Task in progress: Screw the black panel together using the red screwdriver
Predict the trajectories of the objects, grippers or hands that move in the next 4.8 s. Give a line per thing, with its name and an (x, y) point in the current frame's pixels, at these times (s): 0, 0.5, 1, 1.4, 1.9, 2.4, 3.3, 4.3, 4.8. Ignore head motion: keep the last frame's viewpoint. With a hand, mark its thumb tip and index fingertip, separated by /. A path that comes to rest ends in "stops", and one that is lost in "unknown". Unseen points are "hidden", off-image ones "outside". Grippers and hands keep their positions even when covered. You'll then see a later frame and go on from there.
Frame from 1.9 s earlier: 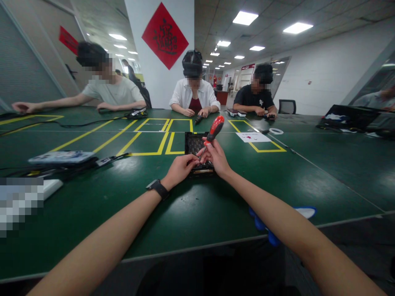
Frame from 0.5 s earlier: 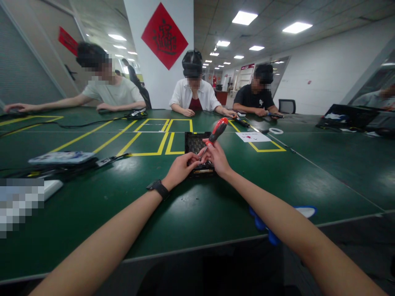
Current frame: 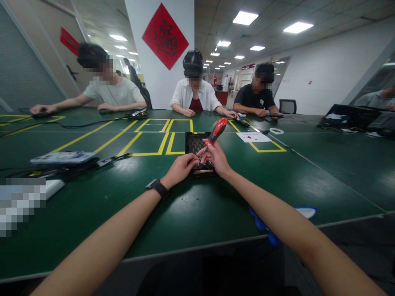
left hand: (198, 162)/(199, 164) (200, 165)/(198, 164) (200, 164)/(199, 162) (198, 163)/(197, 163) (200, 165)/(197, 163) (200, 164)/(199, 163) (199, 160)/(198, 160) (187, 159)/(191, 153) (186, 158)/(190, 152)

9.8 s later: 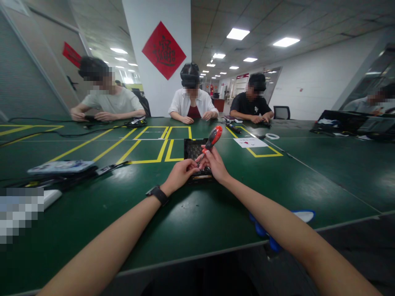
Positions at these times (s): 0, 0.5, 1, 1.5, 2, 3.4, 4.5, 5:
red and black screwdriver: (209, 145) (208, 143) (209, 145) (209, 145) (208, 145) (214, 143) (226, 148) (222, 148)
left hand: (200, 170)/(197, 169) (200, 170)/(197, 169) (199, 170)/(198, 169) (200, 170)/(197, 170) (200, 170)/(196, 169) (197, 165)/(197, 166) (193, 164)/(194, 168) (197, 166)/(195, 168)
right hand: (208, 151)/(203, 147) (207, 152)/(202, 149) (209, 150)/(203, 148) (207, 152)/(203, 148) (207, 152)/(204, 149) (212, 147)/(212, 147) (222, 147)/(222, 150) (221, 148)/(218, 151)

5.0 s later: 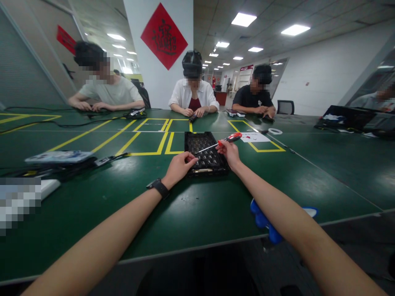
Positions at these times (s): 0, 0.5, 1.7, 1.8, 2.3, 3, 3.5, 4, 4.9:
left hand: (197, 160)/(195, 161) (196, 160)/(195, 161) (195, 160)/(195, 162) (195, 160)/(195, 162) (196, 161)/(195, 163) (196, 161)/(197, 161) (201, 163)/(203, 164) (203, 165)/(207, 165) (203, 165)/(208, 164)
right hand: (222, 141)/(219, 144) (222, 141)/(218, 145) (222, 142)/(219, 146) (222, 142)/(220, 145) (222, 142)/(220, 145) (221, 141)/(219, 142) (226, 140)/(228, 144) stops

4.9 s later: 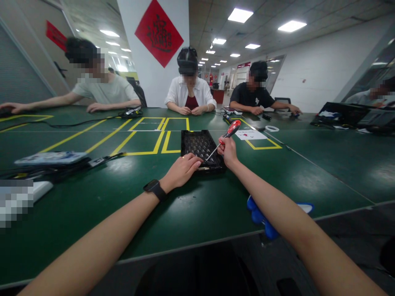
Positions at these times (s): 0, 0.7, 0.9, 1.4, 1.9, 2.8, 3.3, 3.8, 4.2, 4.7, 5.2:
red and black screwdriver: (225, 138) (226, 138) (227, 138) (228, 145) (226, 145) (223, 145) (223, 144) (222, 144) (221, 136) (216, 131) (215, 131)
left hand: (200, 163)/(204, 162) (200, 163)/(205, 164) (200, 162)/(205, 164) (200, 163)/(206, 163) (200, 164)/(204, 163) (198, 162)/(202, 163) (194, 157)/(200, 156) (187, 155)/(188, 150) (190, 152)/(190, 149) (203, 158)/(201, 158) (203, 155)/(203, 155)
right hand: (222, 138)/(223, 141) (222, 138)/(223, 141) (224, 137)/(225, 141) (228, 141)/(227, 145) (227, 142)/(226, 144) (225, 141)/(224, 143) (225, 141)/(224, 143) (224, 140)/(223, 143) (218, 134)/(218, 138) (209, 136)/(210, 134) (210, 138)/(209, 133)

